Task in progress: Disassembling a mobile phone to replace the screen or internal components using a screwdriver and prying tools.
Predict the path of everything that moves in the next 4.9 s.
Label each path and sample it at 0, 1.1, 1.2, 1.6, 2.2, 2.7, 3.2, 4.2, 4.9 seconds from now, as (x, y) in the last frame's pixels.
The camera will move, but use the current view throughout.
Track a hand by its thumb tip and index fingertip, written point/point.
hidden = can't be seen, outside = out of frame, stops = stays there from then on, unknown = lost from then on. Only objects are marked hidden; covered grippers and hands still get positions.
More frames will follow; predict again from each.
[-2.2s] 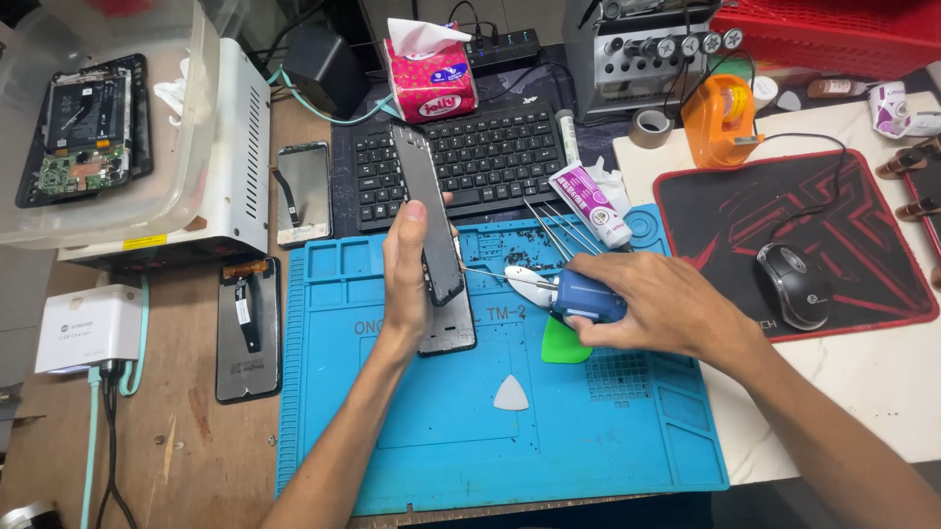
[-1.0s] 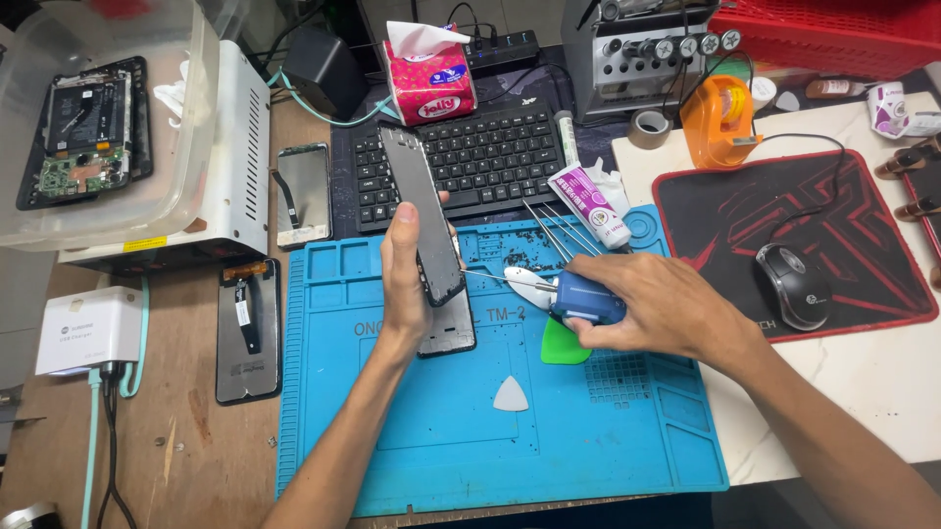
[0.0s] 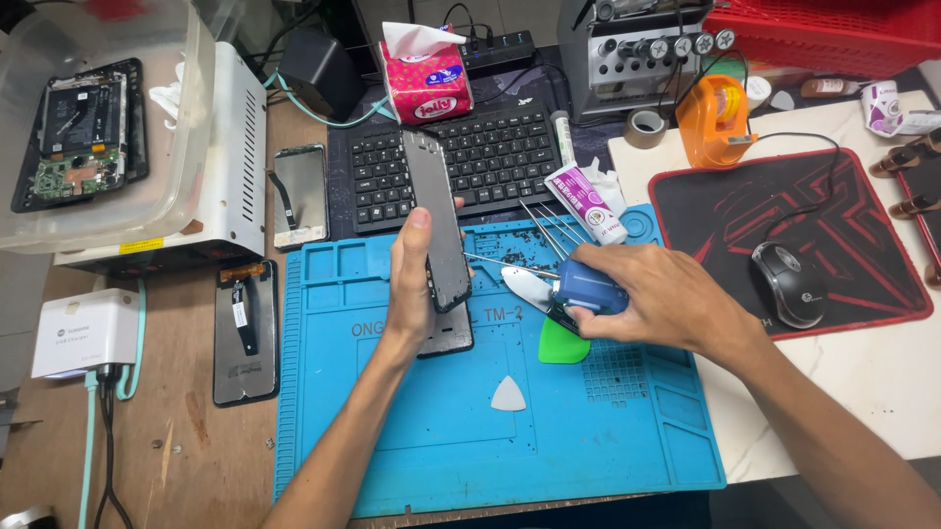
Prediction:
grey phone body with black rim: (437, 220) (431, 232) (437, 234) (427, 225) (444, 222) (445, 222) (444, 222) (445, 221) (487, 240)
left hand: (416, 215)/(460, 199) (439, 240)/(440, 200) (448, 239)/(446, 201) (411, 218)/(455, 194) (421, 211)/(473, 207) (425, 212)/(474, 208) (424, 213)/(473, 208) (423, 214)/(476, 210) (457, 221)/(518, 233)
right hand: (568, 317)/(574, 274) (566, 312)/(575, 270) (564, 310)/(575, 268) (572, 311)/(582, 268) (573, 314)/(582, 271) (575, 316)/(581, 273) (574, 319)/(577, 273) (573, 317)/(581, 272) (578, 287)/(554, 267)

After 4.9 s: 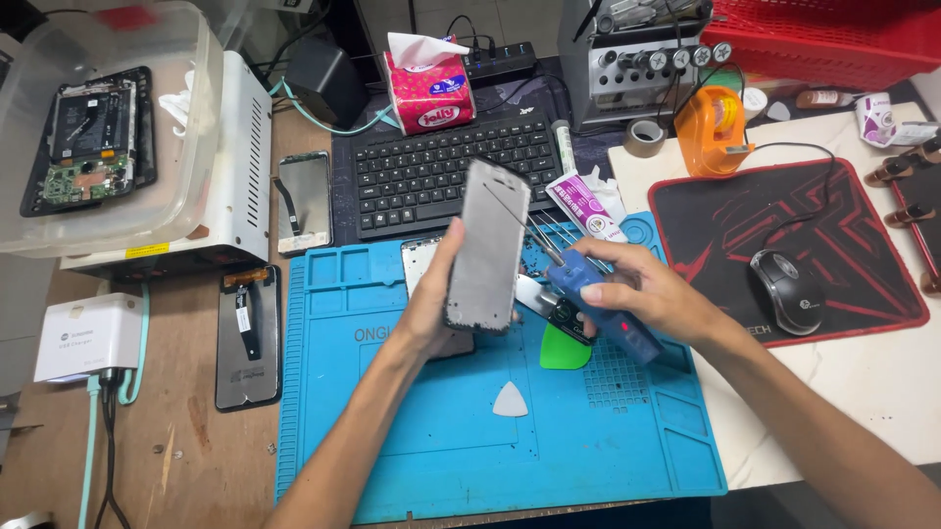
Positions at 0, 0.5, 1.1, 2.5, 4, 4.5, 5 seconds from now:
grey phone body with black rim: (488, 247) (552, 304) (567, 312) (563, 295) (441, 210) (384, 194) (401, 197)
blue electric rotary tool with metal rod: (600, 301) (606, 306) (620, 311) (619, 300) (613, 276) (595, 278) (595, 281)
left hand: (459, 228)/(518, 240) (475, 234)/(479, 213) (473, 241)/(475, 233) (472, 237)/(473, 237) (469, 236)/(458, 206) (428, 221)/(426, 204) (437, 223)/(463, 231)
right hand: (578, 293)/(553, 273) (590, 296)/(570, 296) (583, 295)/(575, 294) (590, 284)/(568, 285) (588, 280)/(576, 254) stops

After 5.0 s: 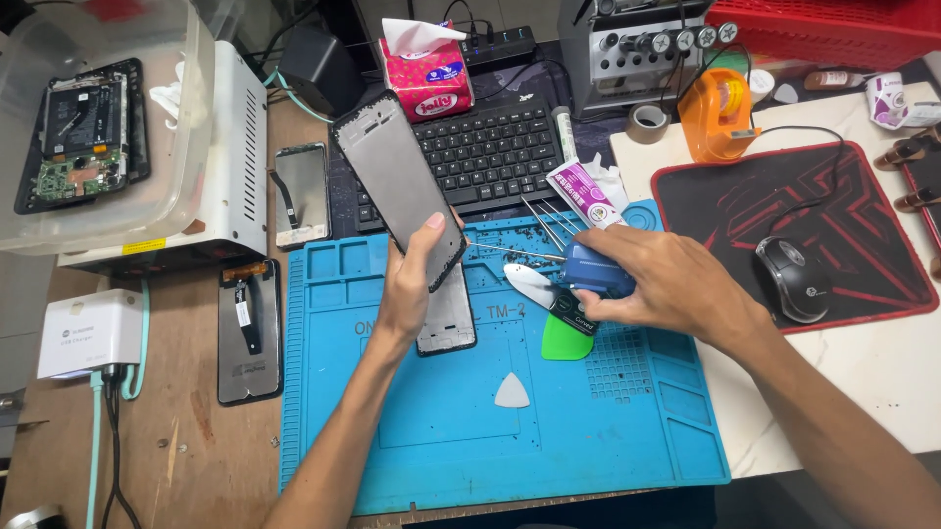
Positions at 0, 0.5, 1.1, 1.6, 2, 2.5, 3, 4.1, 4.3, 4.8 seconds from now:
grey phone body with black rim: (398, 188) (413, 191) (418, 193) (424, 195) (423, 195) (418, 195) (393, 192) (391, 193) (392, 192) (404, 190)
left hand: (435, 214)/(462, 222) (433, 208)/(464, 214) (432, 210)/(464, 213) (431, 214)/(463, 211) (429, 216)/(461, 211) (427, 225)/(448, 196) (388, 212)/(455, 211) (379, 208)/(451, 211) (380, 208)/(454, 212) (409, 212)/(462, 220)

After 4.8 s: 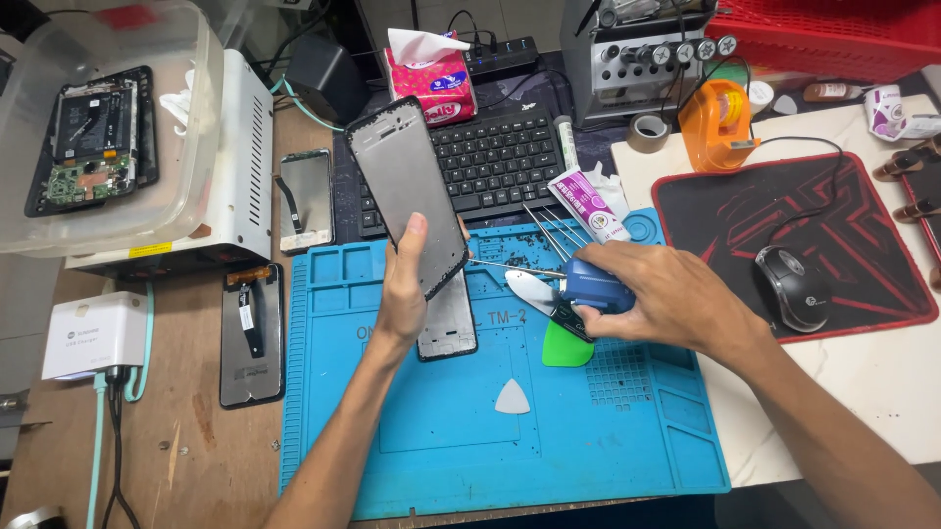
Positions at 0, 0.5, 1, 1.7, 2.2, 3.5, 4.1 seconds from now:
grey phone body with black rim: (407, 197) (423, 196) (426, 197) (423, 197) (425, 198) (425, 199) (456, 214)
left hand: (412, 218)/(464, 227) (394, 223)/(468, 223) (397, 229)/(469, 220) (393, 227)/(467, 210) (397, 229)/(467, 216) (393, 229)/(466, 218) (460, 223)/(472, 238)
right hand: (573, 315)/(579, 267) (576, 316)/(581, 269) (574, 317)/(581, 269) (577, 316)/(582, 269) (577, 314)/(582, 269) (575, 317)/(580, 270) (593, 306)/(567, 281)

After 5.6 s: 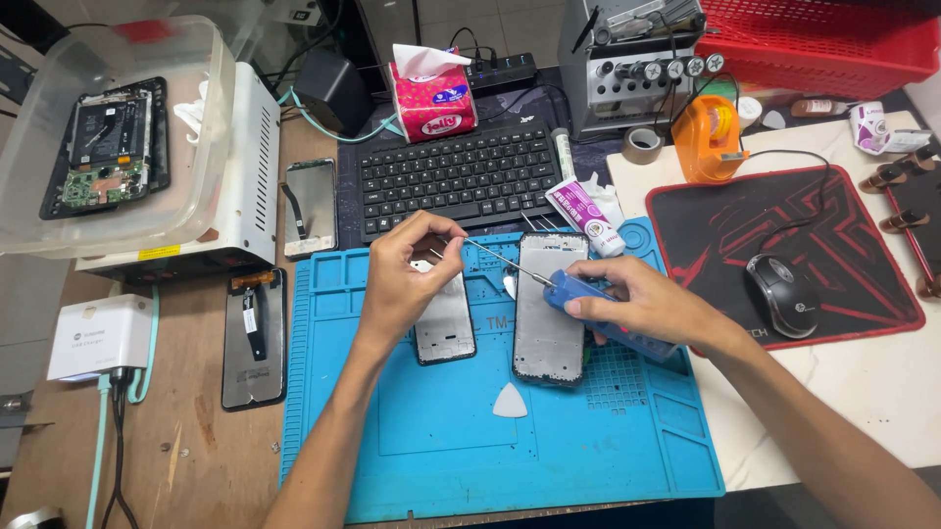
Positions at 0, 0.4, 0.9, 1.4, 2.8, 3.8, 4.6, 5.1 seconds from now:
grey phone body with black rim: (551, 310) (553, 308) (552, 308) (556, 291) (429, 192) (444, 197) (444, 197) (456, 201)
blue electric rotary tool with metal rod: (606, 313) (605, 313) (606, 312) (615, 298) (591, 291) stops
left hand: (460, 240)/(463, 237) (457, 242)/(463, 239) (456, 243)/(462, 243) (458, 235)/(465, 240) (380, 203)/(459, 205) (394, 215)/(462, 211) (394, 215)/(462, 210) (408, 220)/(471, 216)
right hand: (567, 310)/(558, 306) (566, 308)/(559, 304) (569, 309)/(560, 304) (591, 290)/(565, 281) (573, 321)/(566, 266) (568, 329)/(566, 277) (568, 329)/(563, 278) (570, 326)/(571, 278)

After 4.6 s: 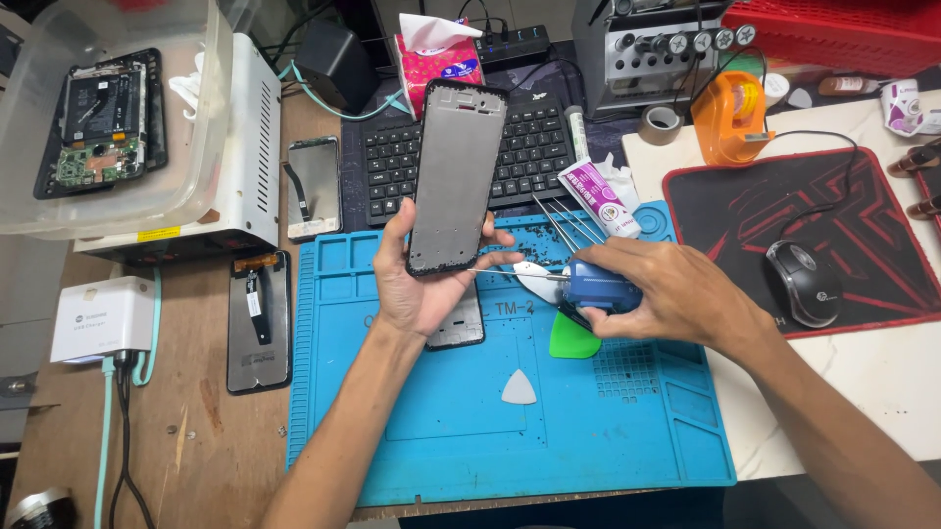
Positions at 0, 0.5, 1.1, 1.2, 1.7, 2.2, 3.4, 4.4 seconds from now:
grey phone body with black rim: (456, 179) (468, 184) (490, 200) (493, 200) (461, 184) stops
left hand: (403, 198)/(474, 193) (417, 203)/(483, 200) (459, 222)/(507, 225) (464, 224)/(509, 229) (408, 204)/(485, 202) (396, 202)/(476, 188) stops

